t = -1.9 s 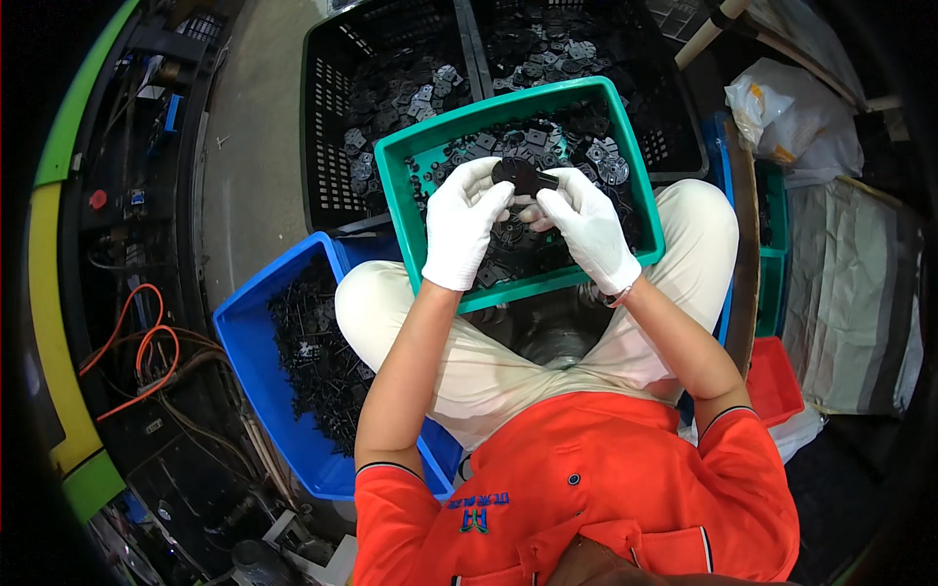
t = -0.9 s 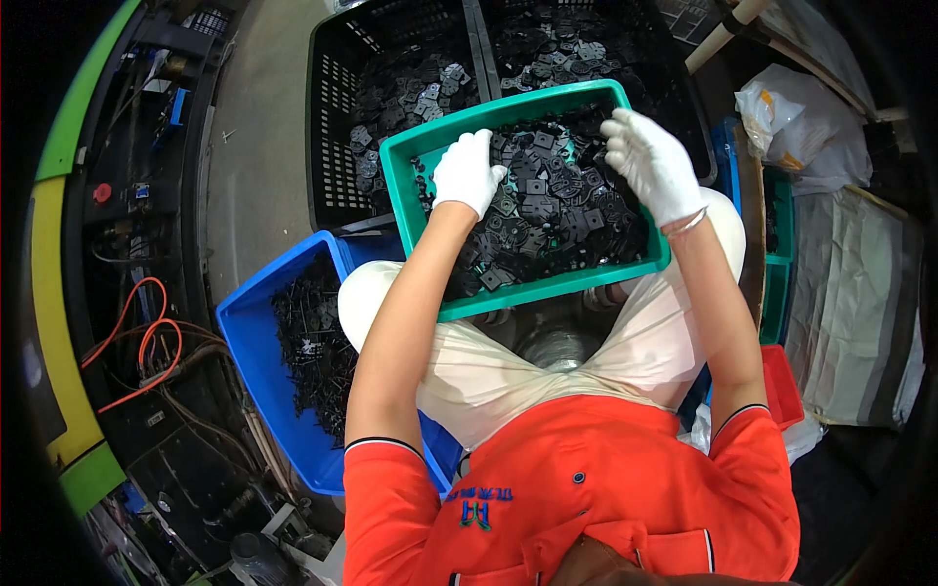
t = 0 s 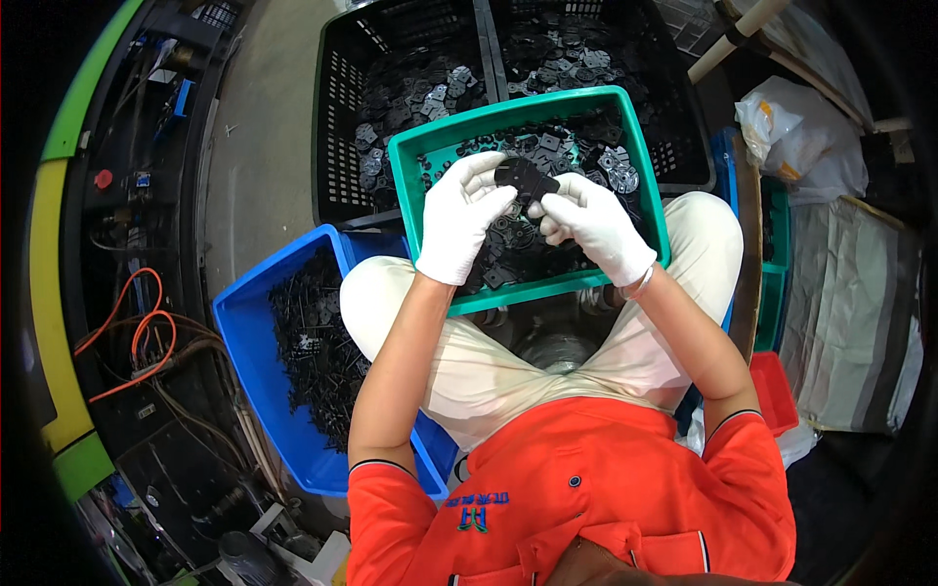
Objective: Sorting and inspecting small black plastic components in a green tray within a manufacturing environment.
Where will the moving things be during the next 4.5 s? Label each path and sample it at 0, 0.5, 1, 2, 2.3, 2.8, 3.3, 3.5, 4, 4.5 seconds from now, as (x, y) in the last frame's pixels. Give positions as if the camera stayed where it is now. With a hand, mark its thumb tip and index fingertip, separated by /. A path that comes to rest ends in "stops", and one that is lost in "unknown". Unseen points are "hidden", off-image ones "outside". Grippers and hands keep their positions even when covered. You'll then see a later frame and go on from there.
black plastic plate with round end: (525, 180) (528, 165) (523, 161) (431, 201) hidden hidden hidden hidden hidden hidden
black plastic plate with round end: hidden hidden hidden hidden hidden (528, 196) (529, 200) (519, 200) (541, 180) hidden
left hand: (513, 194)/(500, 158) (489, 203)/(481, 175) (513, 231)/(510, 201) (545, 228)/(544, 217) (530, 229)/(530, 214) (506, 201)/(515, 181) (515, 224)/(519, 208) (517, 217)/(513, 203) (487, 208)/(482, 191) (528, 247)/(523, 215)
right hand: (547, 194)/(541, 193) (543, 189)/(536, 190) (537, 185)/(530, 184) (440, 226)/(442, 226) (329, 358)/(328, 331) (551, 213)/(548, 189) (540, 206)/(536, 204) (534, 215)/(529, 208) (555, 200)/(548, 199) (612, 64)/(593, 70)

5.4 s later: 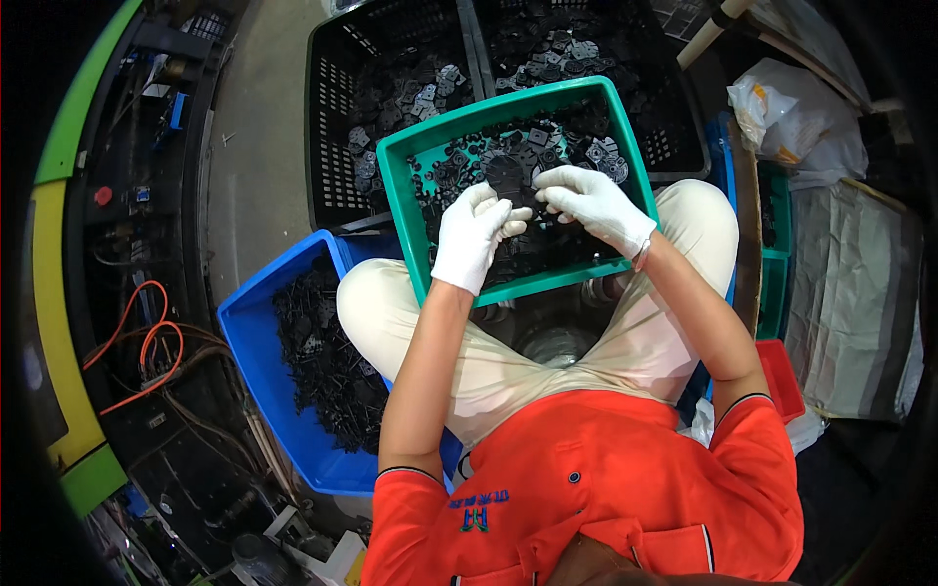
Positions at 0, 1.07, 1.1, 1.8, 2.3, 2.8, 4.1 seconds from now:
left hand: (509, 202)/(501, 188) (515, 216)/(510, 191) (515, 215)/(510, 191) (508, 212)/(510, 188) (546, 238)/(547, 225) (301, 225)/(312, 219) (490, 238)/(482, 207)
right hand: (548, 192)/(536, 185) (530, 211)/(513, 205) (531, 211)/(513, 206) (624, 176)/(611, 164) (582, 225)/(571, 209) (567, 209)/(567, 190) (530, 237)/(528, 229)

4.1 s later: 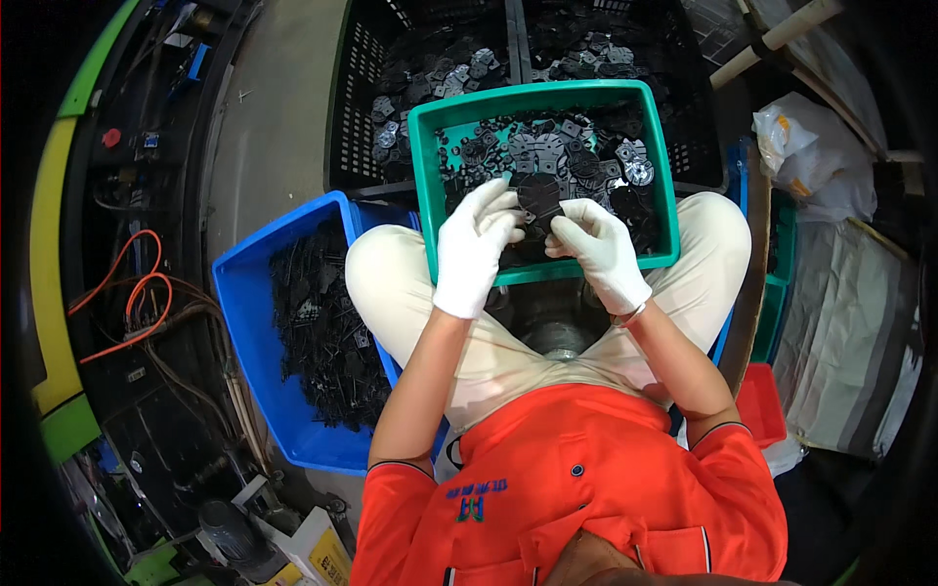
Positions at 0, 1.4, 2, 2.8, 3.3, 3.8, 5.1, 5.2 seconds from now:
black plastic plate with round end: hidden (490, 181) (509, 172) (535, 147) (540, 144) (542, 143) hidden hidden
left hand: (513, 219)/(507, 187) (484, 194)/(498, 187) (487, 173)/(473, 150) (510, 207)/(504, 191) (495, 187)/(490, 176) (490, 175)/(493, 158) (505, 182)/(500, 166) (505, 182)/(500, 166)
right hand: (553, 223)/(550, 215) (492, 144)/(464, 130) (537, 181)/(534, 162) (552, 174)/(550, 159) (556, 172)/(557, 160) (560, 165)/(558, 156) (535, 195)/(529, 182) (535, 196)/(529, 184)

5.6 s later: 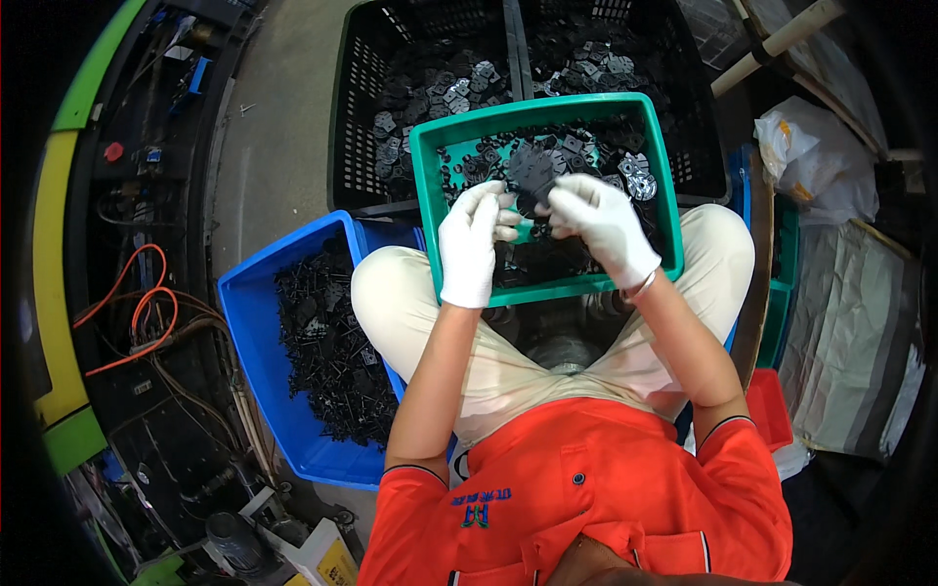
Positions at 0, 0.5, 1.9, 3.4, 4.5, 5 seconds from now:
left hand: (500, 199)/(501, 186) (535, 271)/(530, 241) (521, 220)/(513, 199) (514, 219)/(511, 216) (501, 252)/(500, 216) (516, 224)/(494, 177)
right hand: (555, 190)/(547, 187) (594, 165)/(581, 160) (543, 224)/(538, 218) (531, 237)/(526, 234) (566, 189)/(556, 184) (545, 222)/(537, 219)

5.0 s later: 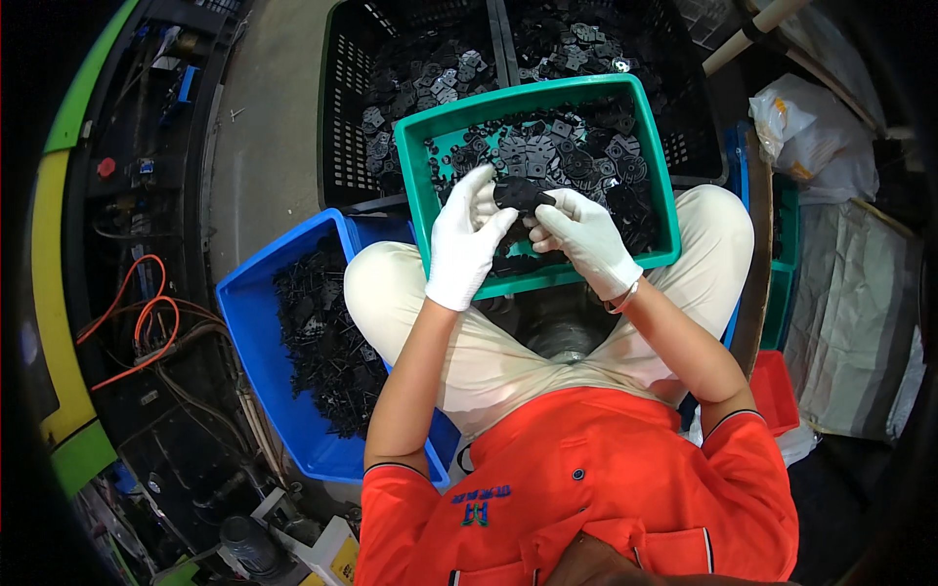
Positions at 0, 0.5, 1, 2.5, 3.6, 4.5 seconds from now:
black plastic plate with round end: hidden hidden hidden hidden (489, 221) (502, 192)
left hand: (509, 212)/(485, 166) (513, 205)/(493, 166) (515, 203)/(504, 182) (514, 204)/(509, 194) (492, 242)/(483, 201) (504, 218)/(498, 202)
right hand: (539, 210)/(531, 207) (543, 208)/(531, 213) (532, 211)/(523, 214) (530, 214)/(529, 199) (510, 222)/(502, 218) (521, 218)/(518, 204)

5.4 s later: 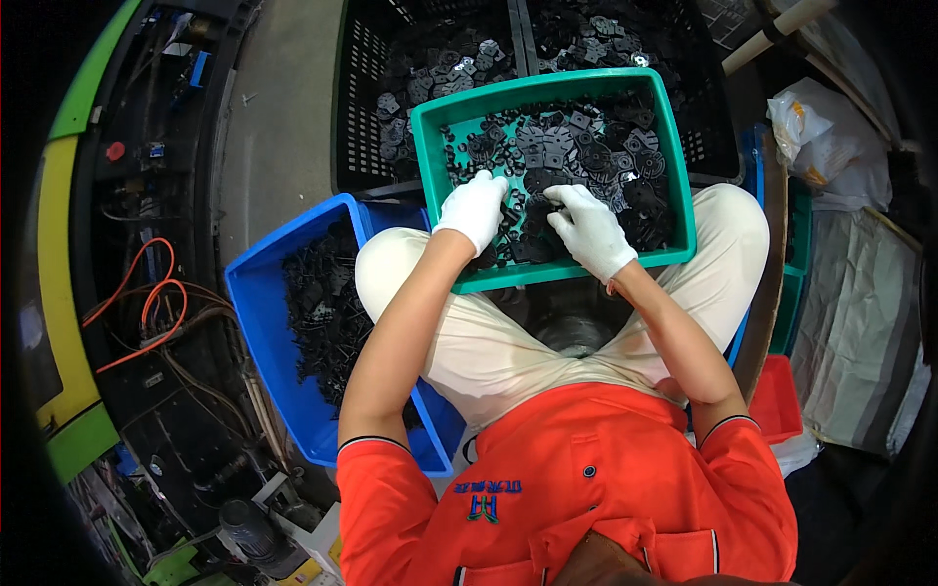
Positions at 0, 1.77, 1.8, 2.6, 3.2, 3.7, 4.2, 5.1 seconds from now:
black plastic plate with round end: hidden (501, 165) (504, 165) (516, 156) (588, 50) hidden hidden hidden
left hand: (492, 214)/(496, 198) (490, 168)/(493, 146) (491, 167)/(494, 144) (476, 152)/(494, 138) (482, 153)/(487, 146) (498, 181)/(506, 168) (512, 178)/(513, 172) (314, 330)/(311, 326)
right hand: (555, 215)/(554, 193) (523, 106)/(520, 110) (526, 120)/(519, 129) (536, 178)/(537, 160) (610, 79)/(598, 73) (516, 243)/(513, 227) (547, 191)/(548, 187) (557, 232)/(551, 215)

